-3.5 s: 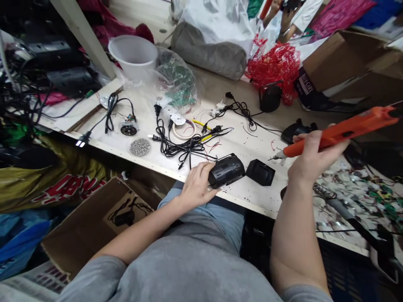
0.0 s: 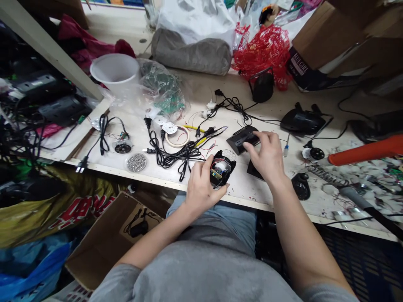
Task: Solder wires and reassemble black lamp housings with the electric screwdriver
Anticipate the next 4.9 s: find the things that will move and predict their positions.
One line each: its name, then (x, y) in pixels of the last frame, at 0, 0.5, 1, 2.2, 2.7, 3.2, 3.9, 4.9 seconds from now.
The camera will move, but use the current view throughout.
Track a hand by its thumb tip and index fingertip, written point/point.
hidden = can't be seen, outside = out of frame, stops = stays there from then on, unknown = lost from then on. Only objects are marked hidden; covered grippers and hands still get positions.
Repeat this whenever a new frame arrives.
right hand: (244, 144)/(251, 135) (235, 167)/(231, 166) (234, 167)/(229, 170) unknown

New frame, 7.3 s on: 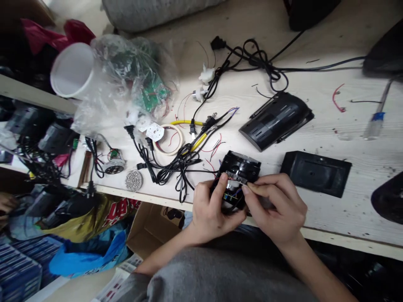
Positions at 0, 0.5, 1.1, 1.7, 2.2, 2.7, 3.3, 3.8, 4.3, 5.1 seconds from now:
black lamp housing half with lens: (237, 180) (234, 180) (226, 187) (229, 179) (226, 162) (227, 157) stops
white LED board and motor module: (236, 182) (232, 181) (230, 179) (230, 175) (245, 174) (314, 172) (315, 175) (280, 193) (277, 196) (277, 196)
black perforated disc: (237, 177) (233, 175) hidden hidden (249, 168) (322, 169) (324, 176) (287, 194) stops
black rectangular base plate: (316, 173) (316, 173) (316, 173) (316, 173) (316, 173) (316, 173) (311, 175) (274, 187) (270, 188) (270, 188)
left hand: (239, 202)/(225, 173) (242, 201)/(214, 176) (248, 209)/(203, 177) (241, 198)/(210, 172) (234, 185)/(211, 160) (275, 207)/(266, 181) (306, 196)/(320, 170) (269, 211)/(281, 195) (400, 254)/(396, 226) (294, 254)/(305, 258)
right hand: (248, 184)/(249, 191) (243, 185)/(245, 191) (250, 188)/(244, 184) (243, 183)/(244, 180) (262, 190)/(257, 193) (332, 200)/(326, 203) (297, 192)/(351, 150) (295, 213)/(313, 194) unknown

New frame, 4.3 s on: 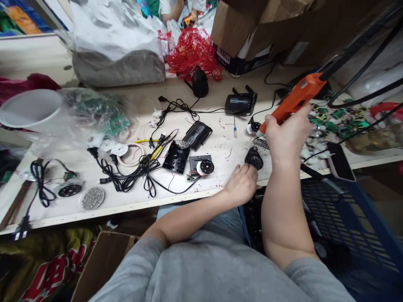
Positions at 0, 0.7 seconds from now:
orange electric screwdriver: (295, 100) (269, 123)
left hand: (260, 183)/(256, 173) (214, 191)/(218, 190)
right hand: (269, 120)/(297, 103) (239, 142)/(247, 129)

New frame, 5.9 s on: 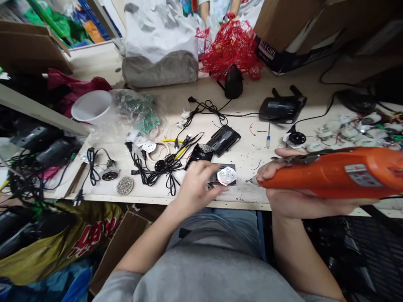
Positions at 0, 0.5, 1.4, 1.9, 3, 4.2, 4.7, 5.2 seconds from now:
orange electric screwdriver: (334, 174) (323, 164) (286, 163) (290, 162) (286, 163) (359, 164) (338, 161) (302, 157)
left hand: (225, 186)/(220, 165) (239, 184)/(230, 163) (230, 181)/(224, 167) (231, 179)/(222, 166) (223, 178)/(220, 171) (249, 171)/(246, 172) (237, 184)/(229, 183) (235, 181)/(227, 171)
right hand: (370, 202)/(281, 153) (355, 183)/(281, 151) (319, 182)/(256, 152) (322, 178)/(258, 151) (323, 182)/(256, 151) outside/(298, 146) (389, 188)/(286, 145) (345, 178)/(256, 144)

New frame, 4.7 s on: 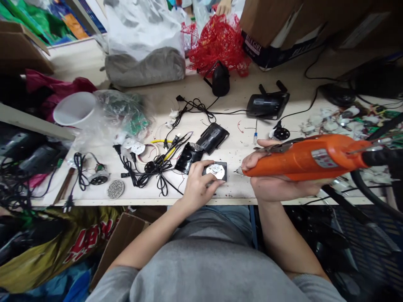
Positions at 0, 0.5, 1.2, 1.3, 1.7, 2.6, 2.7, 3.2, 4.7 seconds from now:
orange electric screwdriver: (305, 159) (273, 157) (263, 154) (262, 155) (253, 154) (242, 143) (239, 144) (227, 142) (258, 144)
left hand: (224, 182)/(218, 182) (222, 179)/(214, 170) (222, 176)/(221, 163) (222, 176)/(221, 164) (221, 173)/(220, 166) (219, 175)/(211, 160) (219, 175)/(212, 161) (220, 175)/(211, 161) (222, 179)/(212, 161)
right hand: (346, 183)/(263, 145) (309, 176)/(235, 145) (289, 170)/(232, 147) (284, 169)/(229, 147) (277, 170)/(222, 151) (269, 153)/(210, 141) (268, 154)/(210, 142) (245, 148)/(200, 144) (297, 154)/(223, 143)

